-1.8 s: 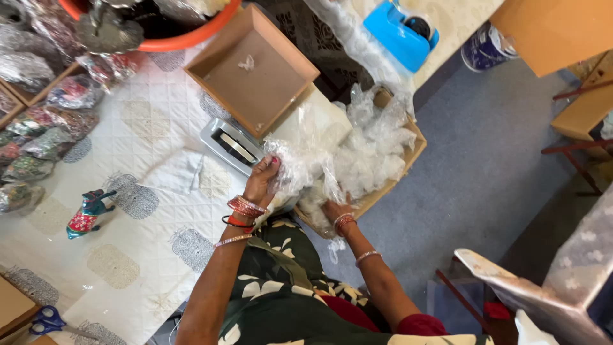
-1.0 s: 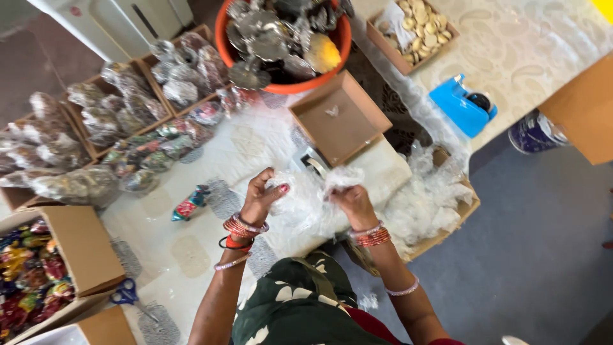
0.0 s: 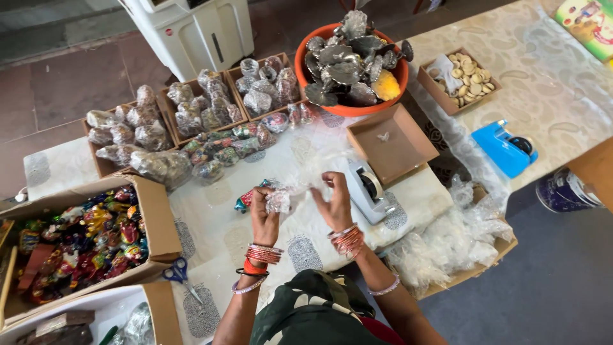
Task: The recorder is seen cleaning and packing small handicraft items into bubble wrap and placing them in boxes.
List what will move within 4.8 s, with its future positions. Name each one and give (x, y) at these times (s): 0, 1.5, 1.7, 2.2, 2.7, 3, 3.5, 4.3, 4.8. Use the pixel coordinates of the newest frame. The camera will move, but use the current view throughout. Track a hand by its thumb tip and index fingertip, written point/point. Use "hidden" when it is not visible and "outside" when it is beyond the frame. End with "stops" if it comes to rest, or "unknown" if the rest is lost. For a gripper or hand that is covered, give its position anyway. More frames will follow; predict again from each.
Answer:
large crumpled bubble wrap piece: (295, 187) (292, 175) (292, 182) (292, 182) (262, 208) (285, 205) (288, 195) (299, 194) (294, 224)
left hand: (277, 204)/(271, 195) (277, 196)/(268, 178) (278, 189)/(275, 182) (283, 195)/(279, 189) (222, 180)/(241, 172) (249, 180)/(271, 175) (214, 193)/(244, 188) (247, 197)/(238, 193) (274, 213)/(275, 209)
right hand: (309, 192)/(326, 175) (307, 193)/(311, 188) (308, 198)/(307, 190) (316, 190)/(306, 186) (369, 161)/(365, 150) (310, 204)/(308, 176) (310, 182)/(309, 178) (322, 175)/(316, 183) (329, 210)/(327, 207)

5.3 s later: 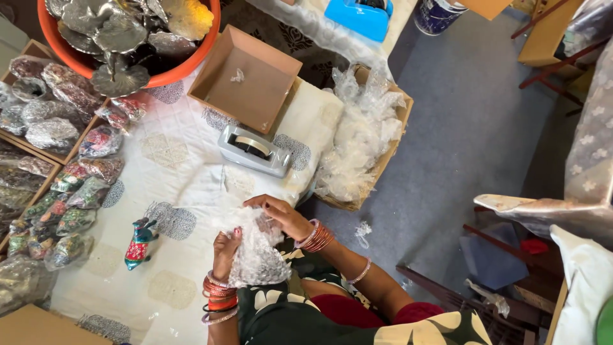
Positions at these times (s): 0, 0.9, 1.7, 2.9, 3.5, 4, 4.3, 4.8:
large crumpled bubble wrap piece: (254, 249) (295, 242) (337, 188) hidden hidden hidden hidden hidden
clear bubble wrap strip: hidden (379, 108) (415, 95) (308, 154) (240, 178) (241, 186) (170, 218) (178, 219)
left hand: (237, 234)/(239, 228) (294, 240)/(289, 226) (336, 190)/(332, 174) (308, 154)/(310, 149) (195, 177)/(204, 162) (201, 190)/(206, 176) (147, 218)/(154, 209) (179, 222)/(177, 213)
right hand: (264, 208)/(248, 205) (379, 103)/(386, 107) (423, 82)/(414, 73) (340, 171)/(340, 157) (351, 156)/(352, 150) (290, 185)/(285, 168) (345, 146)/(338, 141) (341, 148)/(335, 136)

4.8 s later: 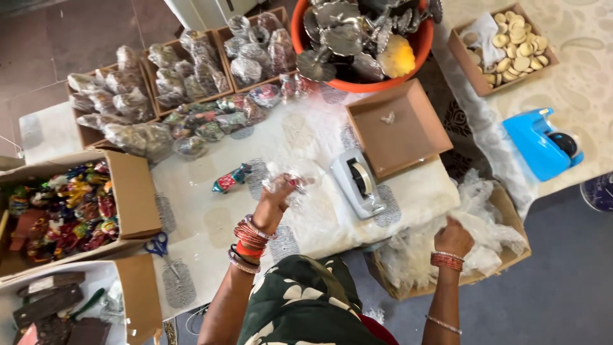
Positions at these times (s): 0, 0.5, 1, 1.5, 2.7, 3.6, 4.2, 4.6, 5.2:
clear bubble wrap strip: (290, 182) (284, 192) (237, 200) (244, 197) (242, 190) (244, 185) (240, 184) (233, 184) (251, 176)
left hand: (290, 185)/(292, 178) (274, 202)/(280, 190) (231, 208)/(243, 200) (231, 220)/(235, 203) (218, 207)/(228, 190) (218, 197)/(210, 182) (196, 194)/(195, 189) (187, 197)/(189, 195) (205, 160)/(208, 152)
right hand: (443, 228)/(444, 214) (367, 195)/(365, 189) (280, 202)/(277, 184) (282, 179)/(280, 174) (283, 162)/(282, 159) (295, 158)/(291, 163) (283, 159)/(285, 159) (281, 155)/(282, 157) (293, 177)/(296, 176)

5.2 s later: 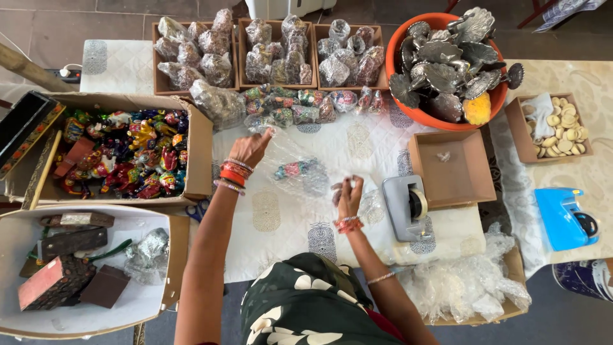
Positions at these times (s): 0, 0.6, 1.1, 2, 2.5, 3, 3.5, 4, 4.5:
teal and red painted animal figurine: (294, 170) (294, 170) (294, 170) (307, 172) (288, 180) (322, 203) (327, 212) (322, 202) (322, 204)
clear bubble wrap strip: (305, 165) (305, 169) (294, 172) (312, 178) (280, 178) (317, 213) (322, 225) (316, 209) (327, 213)
left hand: (262, 136)/(267, 130) (294, 133)/(288, 130) (290, 132)/(275, 132) (302, 183)/(302, 161) (287, 185)/(288, 179) (322, 214)/(331, 194) (334, 224)/(341, 194) (327, 204)/(327, 184) (330, 208)/(305, 172)
right hand: (347, 177)/(348, 177) (318, 204)/(319, 203) (308, 198)/(309, 197) (309, 193)/(310, 194) (342, 191)/(331, 187) (362, 198)/(331, 190) (362, 216)/(358, 211) (367, 224)/(374, 196) (347, 225)/(360, 206)

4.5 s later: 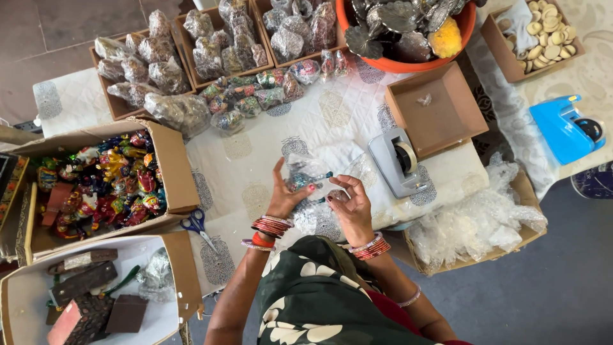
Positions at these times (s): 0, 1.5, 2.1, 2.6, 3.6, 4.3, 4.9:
teal and red painted animal figurine: (304, 186) (315, 196) (312, 200) (312, 198) (307, 205) (292, 202) (294, 203)
clear bubble wrap strip: (309, 194) (312, 206) (310, 209) (310, 208) (304, 215) (297, 202) (321, 198)
left hand: (312, 188)/(281, 157) (323, 209)/(316, 170) (318, 218)/(312, 172) (310, 221)/(306, 173) (316, 223)/(305, 185) (290, 205)/(299, 182) (297, 207)/(301, 181)
right hand: (329, 202)/(338, 179) (321, 206)/(312, 196) (304, 206)/(309, 198) (306, 206)/(310, 198) (303, 212)/(299, 195) (340, 201)/(315, 185) (356, 213)/(360, 205)

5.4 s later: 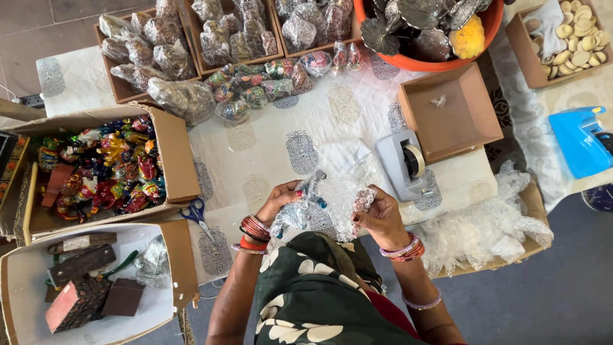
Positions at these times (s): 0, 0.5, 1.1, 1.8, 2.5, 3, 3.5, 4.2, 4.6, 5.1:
teal and red painted animal figurine: (300, 200) (308, 201) (298, 192) (289, 189) (300, 198) (306, 202) (313, 202) (313, 198) (311, 193) (303, 199)
clear bubble wrap strip: (324, 203) (321, 201) (305, 192) (293, 187) (303, 196) (310, 199) (318, 200) (313, 196) (312, 189) (307, 197)
left hand: (300, 197)/(311, 183) (310, 196)/(315, 182) (317, 203)/(281, 175) (313, 203)/(275, 173) (322, 214)/(278, 180) (323, 217)/(285, 182) (328, 219)/(292, 178) (326, 214)/(298, 178) (321, 210)/(313, 182) (315, 209)/(294, 189)
right hand: (356, 216)/(359, 196) (341, 215)/(346, 203) (320, 212)/(320, 193) (339, 207)/(341, 187) (322, 190)/(329, 173) (325, 189)/(330, 166) (341, 178)/(356, 160) (329, 188)/(327, 178) (324, 205)/(312, 193) (331, 208)/(347, 182)

